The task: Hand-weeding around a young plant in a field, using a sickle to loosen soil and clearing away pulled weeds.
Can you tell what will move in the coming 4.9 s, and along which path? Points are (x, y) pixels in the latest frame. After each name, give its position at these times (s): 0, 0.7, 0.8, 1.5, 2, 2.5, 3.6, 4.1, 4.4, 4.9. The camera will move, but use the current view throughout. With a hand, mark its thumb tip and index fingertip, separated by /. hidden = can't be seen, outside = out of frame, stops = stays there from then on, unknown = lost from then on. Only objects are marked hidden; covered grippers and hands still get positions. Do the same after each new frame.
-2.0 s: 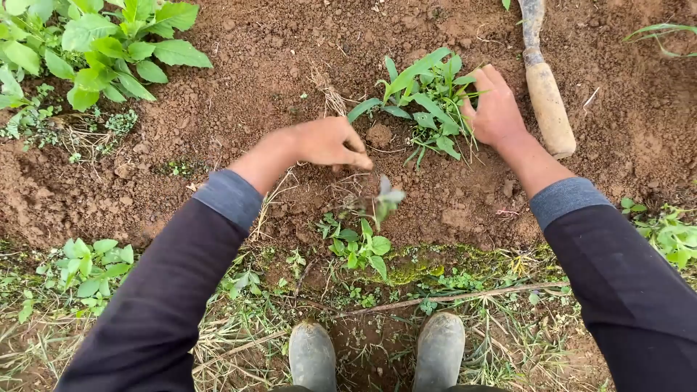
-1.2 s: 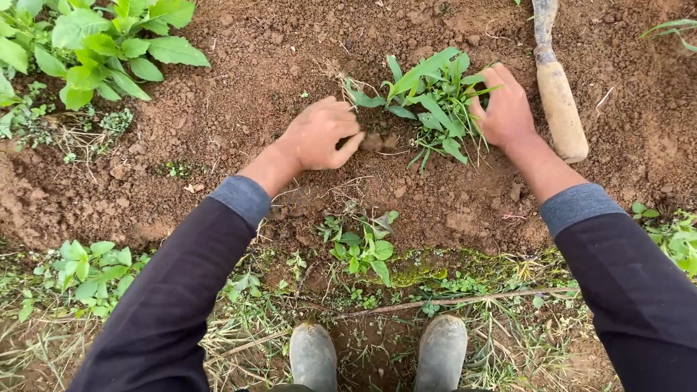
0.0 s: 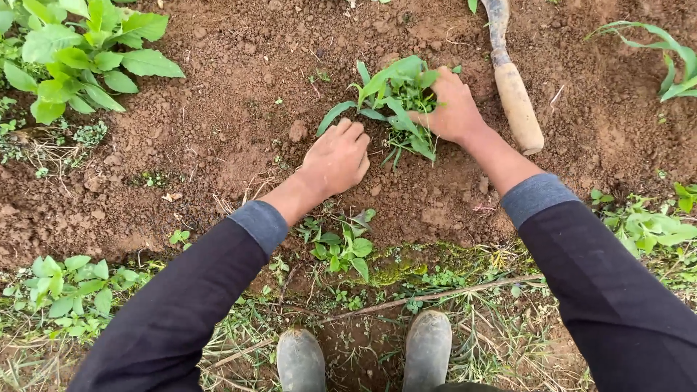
clump of grassy and leafy weeds: (414, 112) (408, 124) (408, 122) (463, 138) (454, 153) (458, 160) (447, 179) stops
broad-leaved weed sprig: hidden hidden hidden hidden (406, 132) (387, 129) (409, 144) (403, 150) stops
left hand: (366, 154)/(360, 149) (376, 128)/(366, 112) (374, 117)/(367, 112) (368, 116)/(359, 115) (371, 118)/(361, 113) (371, 115)/(361, 108) (369, 112)/(361, 106) (369, 112)/(363, 105) (367, 109)/(358, 103) (368, 111)/(365, 112)
right hand: (405, 117)/(418, 85) (425, 108)/(402, 92) (424, 102)/(412, 102) (442, 122)/(450, 91) (420, 139)/(417, 135) (377, 143)/(401, 134) (443, 167)/(442, 167) (432, 152)/(427, 145) (432, 128)/(419, 131) (392, 108)/(394, 120)

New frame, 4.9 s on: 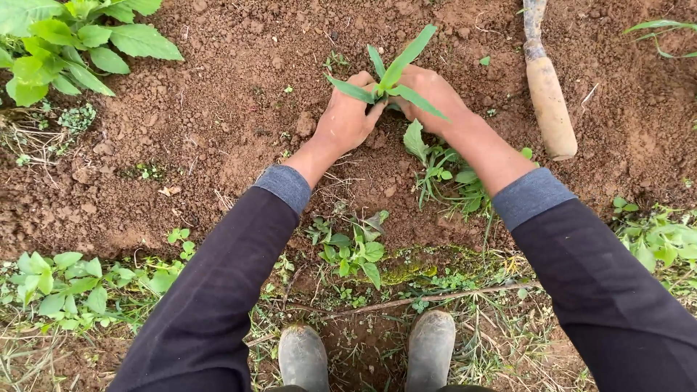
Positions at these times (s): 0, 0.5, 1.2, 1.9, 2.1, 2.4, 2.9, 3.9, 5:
sickle with wooden handle: (536, 56) (536, 56) (536, 56) (536, 56) (536, 56) (536, 56) (536, 56) (528, 59) (483, 107)
clump of grassy and leafy weeds: (463, 187) (463, 187) (469, 207) (487, 231) (478, 233) (394, 331) stops
broad-leaved weed sprig: (420, 149) (420, 149) (413, 187) (421, 242) stops
left hand: (383, 102)/(380, 103) (385, 104)/(377, 102) (386, 174)/(387, 171) (399, 191)/(415, 159) (405, 203)/(431, 177) (394, 184)/(411, 180) (359, 124)/(365, 86) (390, 108)/(382, 104) (384, 111)/(381, 106)
right hand: (409, 99)/(412, 113) (484, 79)/(485, 55) (423, 171)/(409, 165) (500, 162)/(490, 144) (482, 209)/(464, 196) (418, 151)/(432, 142) (400, 184)/(396, 181) (533, 104)/(528, 99) (495, 143)/(494, 133)

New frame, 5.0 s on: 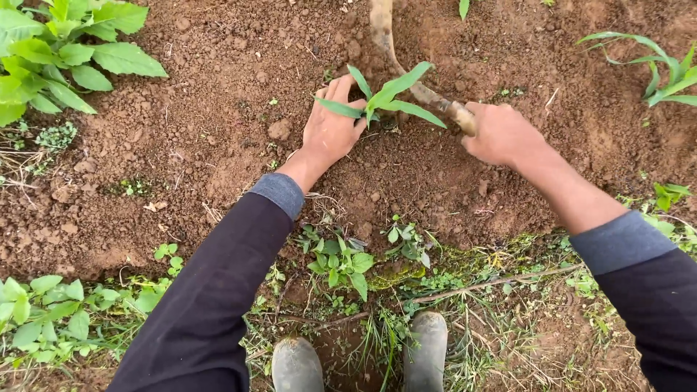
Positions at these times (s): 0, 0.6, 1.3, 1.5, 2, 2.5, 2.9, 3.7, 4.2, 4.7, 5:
sickle with wooden handle: (455, 111) (476, 134) (491, 147) (473, 153) (475, 130) (427, 43) (428, 76) (474, 62) (480, 59) stops
left hand: (364, 118)/(361, 113) (368, 121)/(365, 119) (367, 119)/(366, 119) (365, 119)/(366, 116) (350, 108)/(358, 76) (342, 106)/(334, 83) (312, 100)/(286, 61) (339, 131)/(342, 133) (359, 133)/(344, 88) (369, 113)/(365, 92) (367, 111)/(362, 88)
right hand: (468, 143)/(467, 134) (491, 172)/(486, 161) (495, 188)/(494, 185) (487, 193)/(477, 182) (487, 166)/(480, 162) (443, 72)/(444, 63) (451, 100)/(450, 95) (470, 75)/(477, 67) (371, 122)/(381, 96) (401, 103)/(397, 95) (373, 108)/(360, 88)

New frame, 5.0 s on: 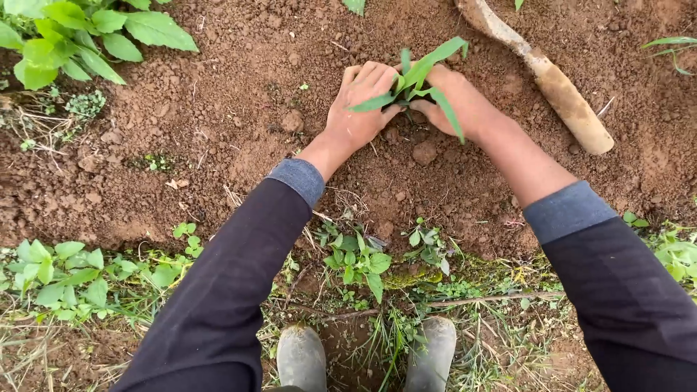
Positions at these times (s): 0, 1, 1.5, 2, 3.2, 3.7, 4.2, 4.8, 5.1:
left hand: (401, 108)/(399, 83) (407, 99)/(399, 102) (406, 98)/(394, 105) (405, 99)/(400, 99) (351, 92)/(377, 63) (392, 124)/(386, 81) (392, 116)/(388, 80) (390, 111)/(389, 83) (392, 112)/(375, 66)
right hand: (409, 106)/(398, 83) (469, 84)/(487, 102) (442, 118)/(444, 85) (427, 138)/(433, 115) (414, 88)/(403, 81) (412, 110)/(399, 91) (402, 121)/(411, 86) (400, 114)/(399, 89) (432, 70)/(429, 37)

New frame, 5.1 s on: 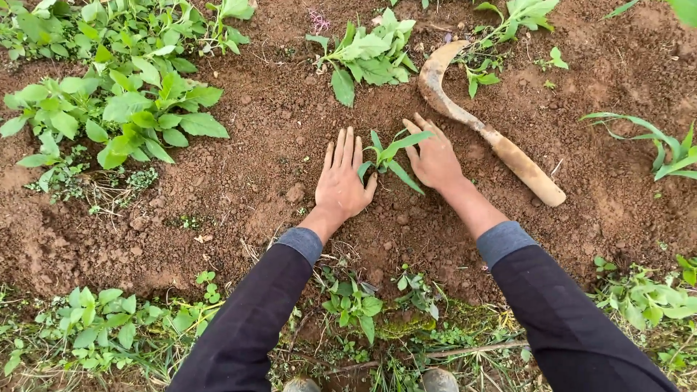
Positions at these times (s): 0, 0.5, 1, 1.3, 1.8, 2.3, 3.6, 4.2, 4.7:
left hand: (376, 175)/(362, 140) (377, 177)/(376, 151) (386, 198)/(366, 152) (381, 197)/(366, 153) (383, 189)/(369, 154) (383, 183)/(368, 146) (384, 175)/(378, 144) (397, 194)/(377, 143) (393, 187)/(370, 140)
right hand: (407, 142)/(402, 118) (400, 168)/(392, 153) (397, 204)/(405, 159) (403, 202)/(412, 175) (389, 207)/(383, 179) (407, 151)/(397, 138) (395, 167)/(399, 145) (396, 191)/(402, 153) (389, 177)/(397, 147)

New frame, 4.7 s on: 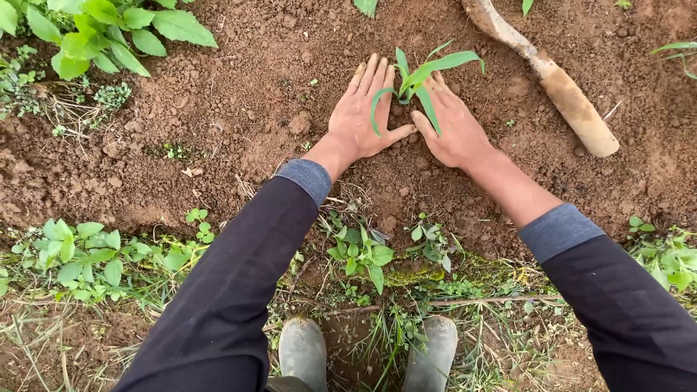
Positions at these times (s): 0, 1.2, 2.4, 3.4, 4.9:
left hand: (415, 127)/(393, 65) (405, 126)/(393, 83) (413, 144)/(395, 83) (410, 122)/(396, 76) (397, 113)/(392, 95)
right hand: (412, 113)/(425, 76) (412, 116)/(417, 90) (418, 146)/(444, 111) (415, 136)/(413, 104) (425, 121)/(419, 99)

